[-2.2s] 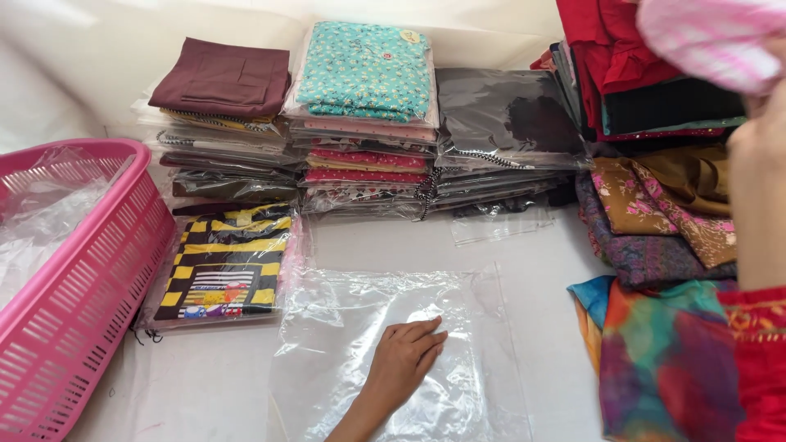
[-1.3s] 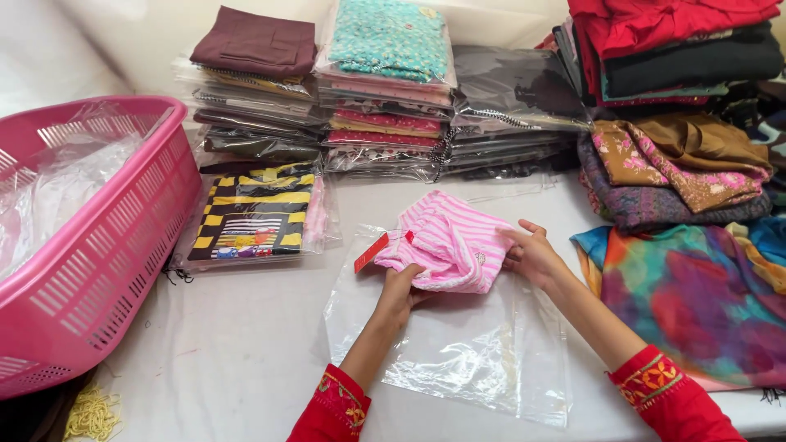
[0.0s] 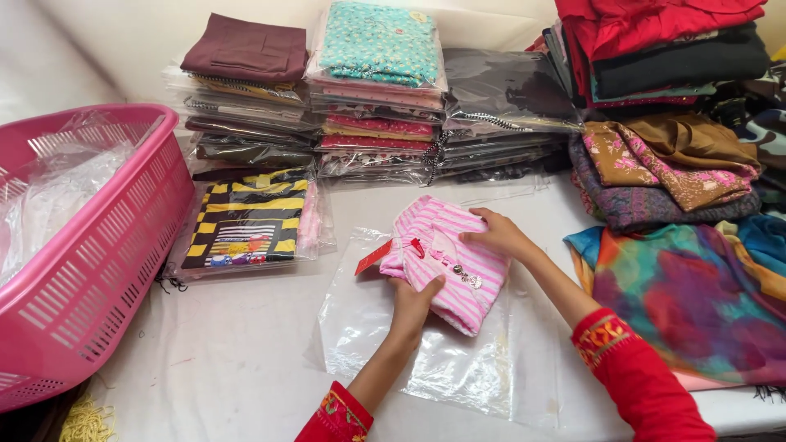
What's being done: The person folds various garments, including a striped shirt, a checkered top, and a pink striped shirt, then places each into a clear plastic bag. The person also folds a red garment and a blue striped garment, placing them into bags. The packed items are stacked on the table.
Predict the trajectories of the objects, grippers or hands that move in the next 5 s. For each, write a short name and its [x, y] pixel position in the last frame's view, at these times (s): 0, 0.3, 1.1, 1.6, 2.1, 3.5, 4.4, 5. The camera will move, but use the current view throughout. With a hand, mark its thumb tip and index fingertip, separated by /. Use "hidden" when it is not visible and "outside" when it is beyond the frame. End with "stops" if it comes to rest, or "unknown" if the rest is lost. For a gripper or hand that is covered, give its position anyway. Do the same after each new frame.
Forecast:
pink striped shirt: [447, 260] [437, 263] [533, 231] [540, 242] [559, 289] [513, 310] [502, 321] [484, 301]
plain clear plastic bag: [432, 329] [432, 329] [426, 311] [420, 302] [416, 293] [420, 288] [403, 305] [399, 288]
left hand: [440, 274]/[411, 263] [432, 269]/[411, 259] [488, 326]/[491, 302] [486, 315]/[485, 303] [483, 304]/[491, 287] [485, 299]/[497, 280] [492, 318]/[483, 268] [473, 287]/[468, 249]
right hand: [465, 236]/[474, 209] [444, 258]/[447, 238] [539, 233]/[539, 213] [546, 255]/[551, 221] [569, 314]/[570, 269] [524, 306]/[522, 270] [520, 344]/[481, 304] [475, 302]/[459, 274]

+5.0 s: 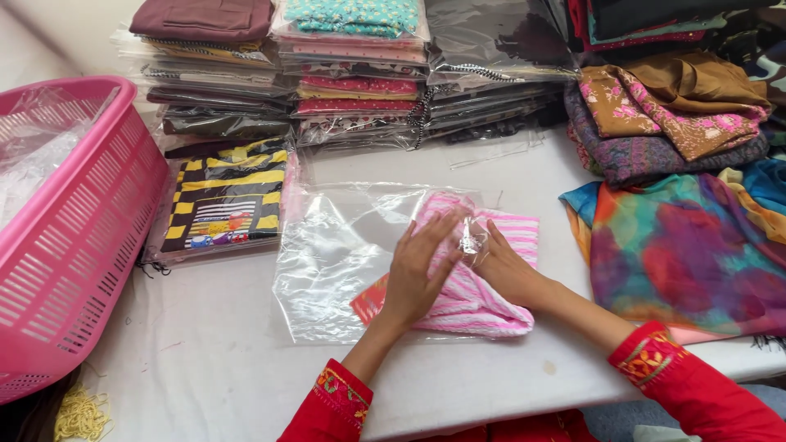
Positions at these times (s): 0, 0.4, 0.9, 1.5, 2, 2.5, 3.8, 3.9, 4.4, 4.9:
pink striped shirt: [476, 273] [474, 281] [459, 289] [423, 273] [401, 278] [442, 288] [385, 280] [384, 278] [382, 277] [457, 274]
plain clear plastic bag: [387, 264] [386, 268] [388, 276] [382, 271] [387, 277] [439, 297] [416, 297] [413, 295] [424, 302] [489, 317]
left hand: [463, 259]/[458, 220] [426, 235]/[429, 214] [429, 235]/[423, 212] [417, 226]/[418, 211] [464, 269]/[436, 232] [547, 361]/[548, 306] [538, 343]/[533, 295] [534, 330]/[521, 273] [527, 329]/[501, 269] [523, 414]/[540, 363]
right hand: [468, 274]/[450, 246] [468, 308]/[443, 276] [456, 310]/[426, 249] [411, 343]/[383, 273] [414, 306]/[394, 263] [448, 334]/[417, 300] [390, 330]/[360, 289] [400, 332]/[371, 287] [416, 323]/[388, 272] [593, 429]/[566, 379]

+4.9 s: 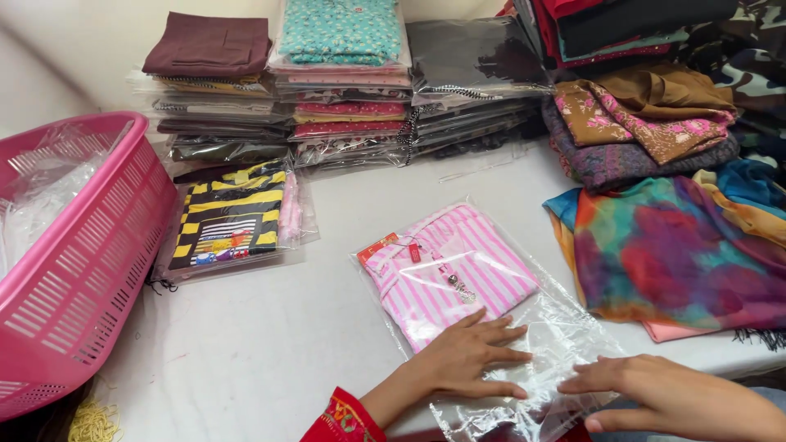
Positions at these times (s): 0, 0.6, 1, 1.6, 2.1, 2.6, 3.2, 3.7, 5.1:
pink striped shirt: [450, 273] [421, 210] [427, 218] [448, 197] [447, 199] [432, 198] [427, 218] [425, 186] [297, 169]
plain clear plastic bag: [481, 313] [447, 250] [447, 256] [451, 221] [450, 207] [435, 203] [432, 223] [427, 186] [298, 172]
left hand: [516, 405]/[532, 356] [386, 258]/[355, 210] [387, 286]/[360, 257] [364, 242]/[325, 214] [371, 244]/[372, 238] [362, 237]/[370, 240] [367, 247]/[338, 241] [367, 242]/[340, 218] [234, 212]/[196, 193]
right hand: [584, 418]/[559, 371] [486, 234]/[487, 203] [508, 247]/[517, 250] [544, 209]/[544, 197] [544, 204]/[543, 199] [514, 220]/[522, 209] [510, 220]/[515, 209] [502, 222]/[513, 187] [371, 174]/[376, 140]

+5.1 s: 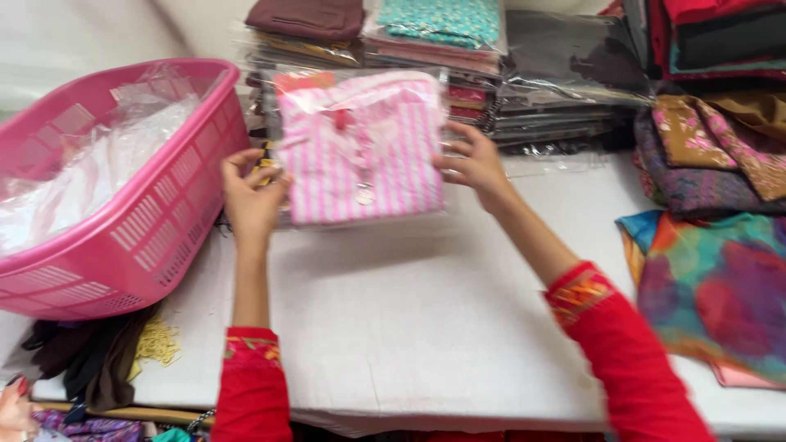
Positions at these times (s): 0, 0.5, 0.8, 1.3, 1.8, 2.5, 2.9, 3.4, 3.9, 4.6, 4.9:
pink striped shirt: [360, 147] [310, 169] [303, 166] [297, 163] [295, 170] [301, 171] [295, 169] stops
plain clear plastic bag: [360, 150] [310, 171] [306, 169] [300, 165] [299, 172] stops
left hand: [295, 181]/[262, 157] [306, 226]/[298, 186] [304, 228]/[295, 187] [344, 215]/[338, 169] [306, 213]/[322, 182] [295, 206]/[276, 179] [164, 122]/[156, 124] [146, 191]/[123, 189] [127, 198]/[97, 205] [126, 204]/[108, 211] [78, 165]/[74, 186]
right hand: [434, 162]/[443, 127] [350, 165]/[369, 147] [362, 153]/[386, 135] [404, 228]/[404, 201] [356, 220]/[360, 204] [335, 200]/[332, 177] [426, 245]/[417, 234] [436, 257]/[430, 237] [430, 257]/[424, 236] stops

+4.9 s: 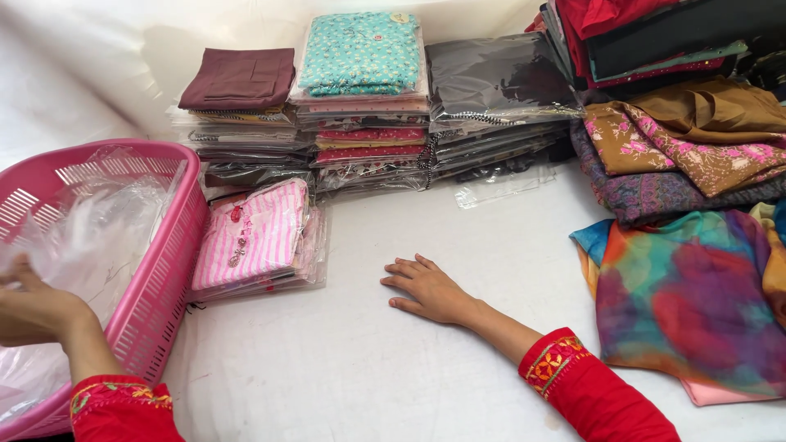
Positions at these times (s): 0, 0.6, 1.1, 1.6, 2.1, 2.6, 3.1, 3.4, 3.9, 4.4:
clear plastic bag with round white stickers: [68, 264] [50, 168] [443, 249] [454, 259] [461, 319] [477, 315] [472, 298] [437, 274] [434, 273] [438, 278]
red garment: [620, 12] [620, 12] [620, 12] [620, 12] [620, 12] [620, 12] [620, 12] [620, 12] [620, 12] outside
left hand: [37, 261]/[34, 282] [132, 144]/[120, 121] [495, 323]/[503, 287] [407, 271]/[394, 244] [391, 277]/[393, 248] [433, 315]/[412, 310] [451, 358]/[450, 289] [439, 302]/[402, 273] [478, 328]/[471, 281] [481, 325]/[473, 281]
right hand: [390, 304]/[384, 282] [396, 298]/[390, 276] [509, 226]/[522, 196] [510, 260]/[515, 227] [517, 290]/[497, 276] [496, 275]/[514, 262] [491, 291]/[482, 274] [503, 300]/[503, 296] [541, 196]/[542, 188] [631, 17]/outside

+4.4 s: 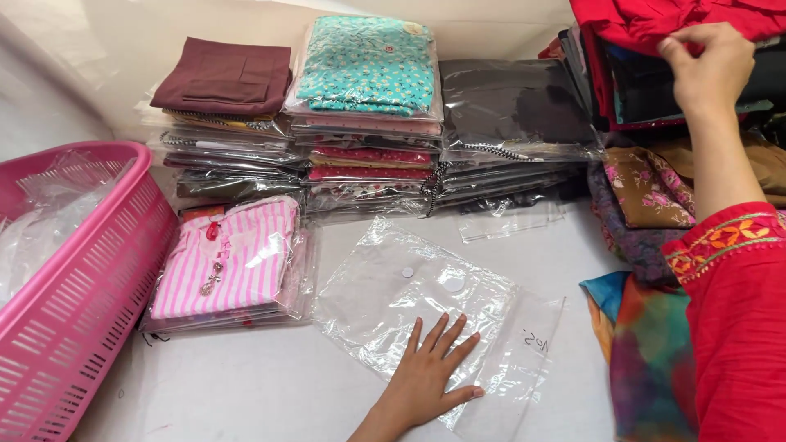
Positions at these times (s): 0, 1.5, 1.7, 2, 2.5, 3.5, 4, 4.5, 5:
red garment: [675, 20] [718, 20] [682, 37] [456, 326] [436, 326] [429, 364] [440, 345] [469, 351] [615, 386]
left hand: [484, 393]/[475, 336] [480, 395]/[472, 336] [483, 396]/[470, 331] [485, 360]/[460, 345] [383, 322]/[414, 302] [411, 334]/[416, 312] [421, 338]/[413, 318] [470, 356]/[484, 334] [503, 391]/[505, 358]
right hand: [665, 59]/[672, 40] outside [781, 55]/outside [525, 334]/[550, 291] [533, 272]/[560, 259] [455, 349]/[461, 296] [510, 293]/[509, 251] [489, 326]/[507, 315] [631, 356]/[631, 337]

